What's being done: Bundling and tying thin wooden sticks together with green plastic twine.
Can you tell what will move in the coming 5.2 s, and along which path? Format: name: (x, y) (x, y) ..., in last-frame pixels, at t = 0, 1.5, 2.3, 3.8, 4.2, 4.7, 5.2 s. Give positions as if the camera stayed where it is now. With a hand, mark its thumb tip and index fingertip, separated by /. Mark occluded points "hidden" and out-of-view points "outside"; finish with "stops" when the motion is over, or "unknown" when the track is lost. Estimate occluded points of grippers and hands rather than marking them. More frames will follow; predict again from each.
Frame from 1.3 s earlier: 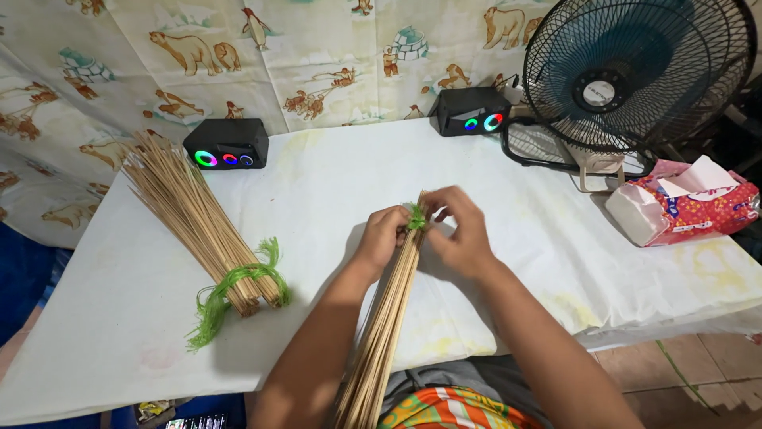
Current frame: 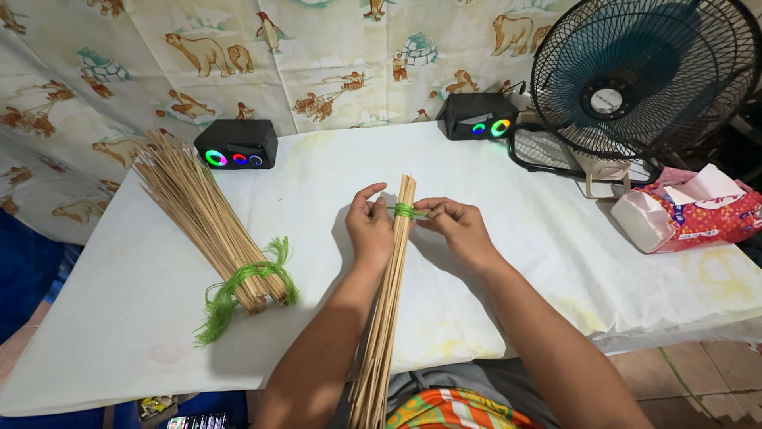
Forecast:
bundle of wooden sticks tied with green twine: (386, 304) (359, 213) (377, 189) (401, 112) (416, 82) (428, 82) (493, 96)
single thin wooden stick: hidden (365, 312) hidden (318, 169) (282, 152) (345, 209) (293, 136)
left hand: (380, 202)/(385, 186) (399, 217)/(400, 208) (374, 207)/(382, 200) (280, 130)/(307, 158) (313, 123)/(346, 134) (329, 189)/(348, 141) (313, 141)/(250, 122)
right hand: (427, 215)/(427, 229) (468, 199)/(473, 174) (480, 193)/(486, 175) (490, 185)/(501, 169) (491, 184)/(503, 168) (490, 183)/(496, 168) (460, 191)/(460, 181)

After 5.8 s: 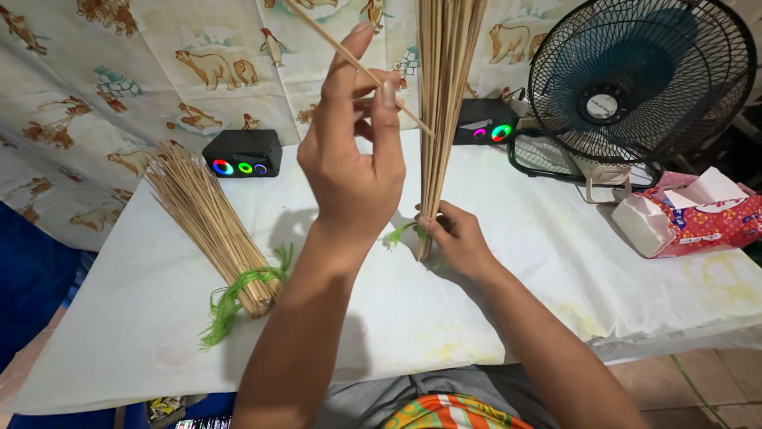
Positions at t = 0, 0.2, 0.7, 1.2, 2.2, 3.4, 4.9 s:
bundle of wooden sticks tied with green twine: (442, 113) (434, 112) (433, 108) (429, 106) (424, 102) (418, 116) (425, 113)
single thin wooden stick: (357, 64) (378, 66) (412, 85) (367, 58) (404, 83) hidden hidden
left hand: (380, 91)/(379, 71) (399, 102)/(401, 89) (420, 139)/(419, 128) (403, 123)/(398, 124) (417, 144)/(411, 139) (415, 188)/(413, 188) (447, 199)/(441, 195)
right hand: (421, 219)/(417, 212) (420, 221)/(416, 219) (420, 225)/(419, 219) (421, 227)/(420, 222) (417, 229)/(418, 223) (417, 233)/(416, 219) (408, 240)/(409, 224)

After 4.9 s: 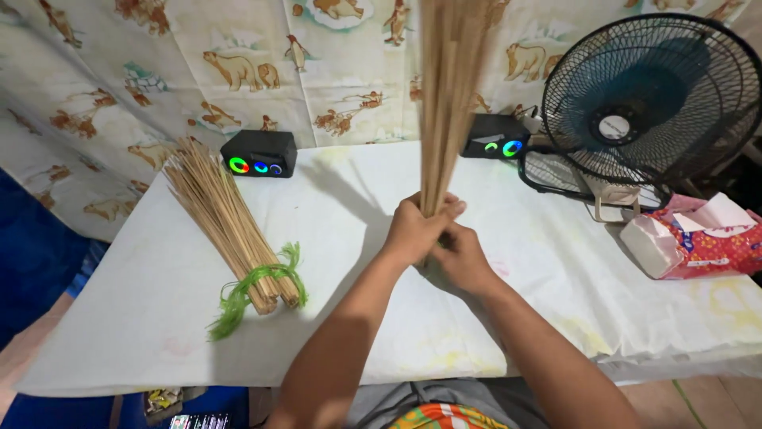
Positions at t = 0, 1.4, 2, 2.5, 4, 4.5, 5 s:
bundle of wooden sticks tied with green twine: (444, 125) (188, 234) (203, 243) stops
bundle of thin wooden sticks: (220, 230) (220, 230) (255, 168) (318, 150) (315, 151) (268, 165) (334, 157)
green plastic twine: (242, 293) (242, 293) (324, 249) (400, 245) (410, 253) (390, 235) (418, 251)
left hand: (461, 208)/(455, 205) (233, 229)/(203, 231) (275, 188)/(285, 171) (371, 184)/(382, 159) (393, 189)/(386, 176) (345, 182)/(342, 178) (386, 195)/(381, 183)
right hand: (419, 247)/(421, 232) (433, 221)/(421, 230) (434, 224)/(423, 232) (428, 235)/(408, 218) (425, 235)/(421, 234) (410, 255)/(415, 259) (408, 247)/(410, 248)

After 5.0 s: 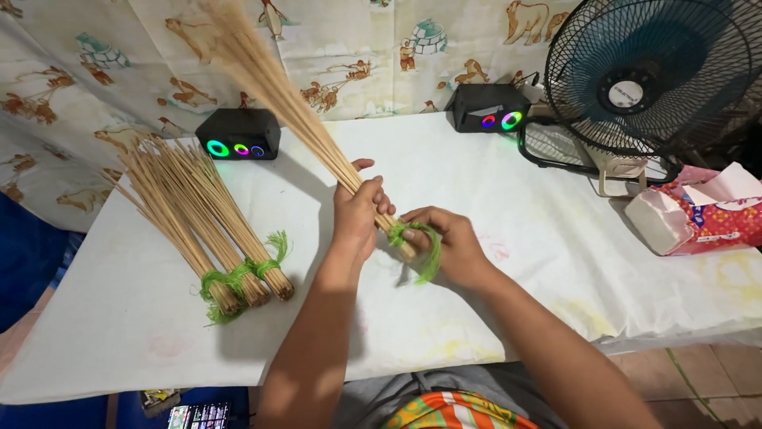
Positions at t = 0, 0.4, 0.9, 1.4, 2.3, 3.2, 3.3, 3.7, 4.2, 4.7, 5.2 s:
bundle of thin wooden sticks: (316, 137) (329, 135) (303, 150) (262, 165) (299, 151) (416, 226) (423, 227) (421, 227) (408, 222) (414, 225) (415, 226)
green plastic twine: (414, 243) (414, 240) (407, 236) (426, 220) (489, 231) (506, 209) (506, 209) (506, 209) (506, 209) (506, 209) (536, 210)
left hand: (376, 178)/(370, 164) (388, 186)/(389, 158) (379, 170)/(382, 161) (345, 162)/(341, 158) (385, 177)/(385, 173) (443, 226)/(444, 227) (445, 233)/(448, 236) (447, 232)/(448, 234) (421, 223)/(380, 197) (417, 215)/(383, 183) (403, 214)/(399, 191)
right hand: (402, 234)/(405, 235) (413, 256)/(422, 251) (431, 208)/(415, 189) (450, 201)/(445, 191) (401, 240)/(408, 180) (450, 193)/(450, 171) (437, 201)/(432, 179) (421, 219)/(420, 189) (421, 215)/(424, 190) (431, 210)/(431, 193) (484, 197)/(496, 169)

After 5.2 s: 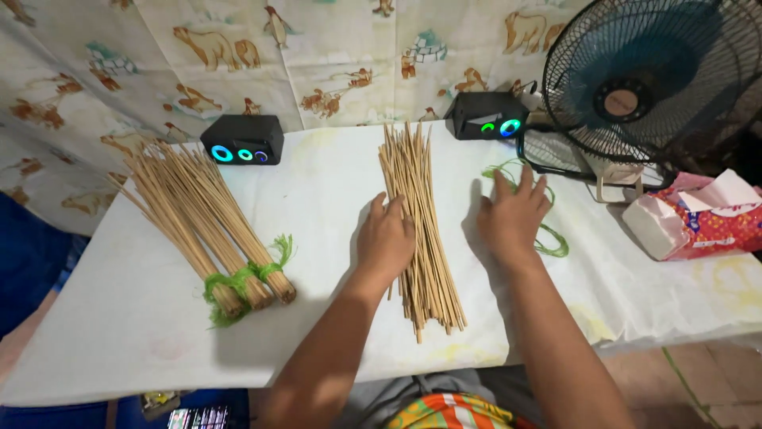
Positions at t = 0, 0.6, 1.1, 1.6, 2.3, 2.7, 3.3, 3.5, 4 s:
bundle of wooden sticks tied with green twine: (238, 226) (230, 229) (236, 202) (263, 144) (305, 132) (319, 124) (225, 164) (222, 164) (295, 127)
left hand: (406, 216)/(402, 193) (264, 208)/(244, 204) (236, 205)/(228, 208) (326, 163)/(310, 137) (367, 155)/(352, 139) (375, 170)/(361, 158) (368, 178)/(370, 162) (346, 170)/(348, 156) (382, 169)/(385, 168)
right hand: (486, 200)/(497, 173) (458, 214)/(466, 200) (453, 211)/(463, 194) (458, 191)/(456, 183) (428, 217)/(409, 195) (414, 226)/(407, 218) (413, 230)/(413, 237) (402, 240)/(409, 247) (422, 218)/(419, 217)

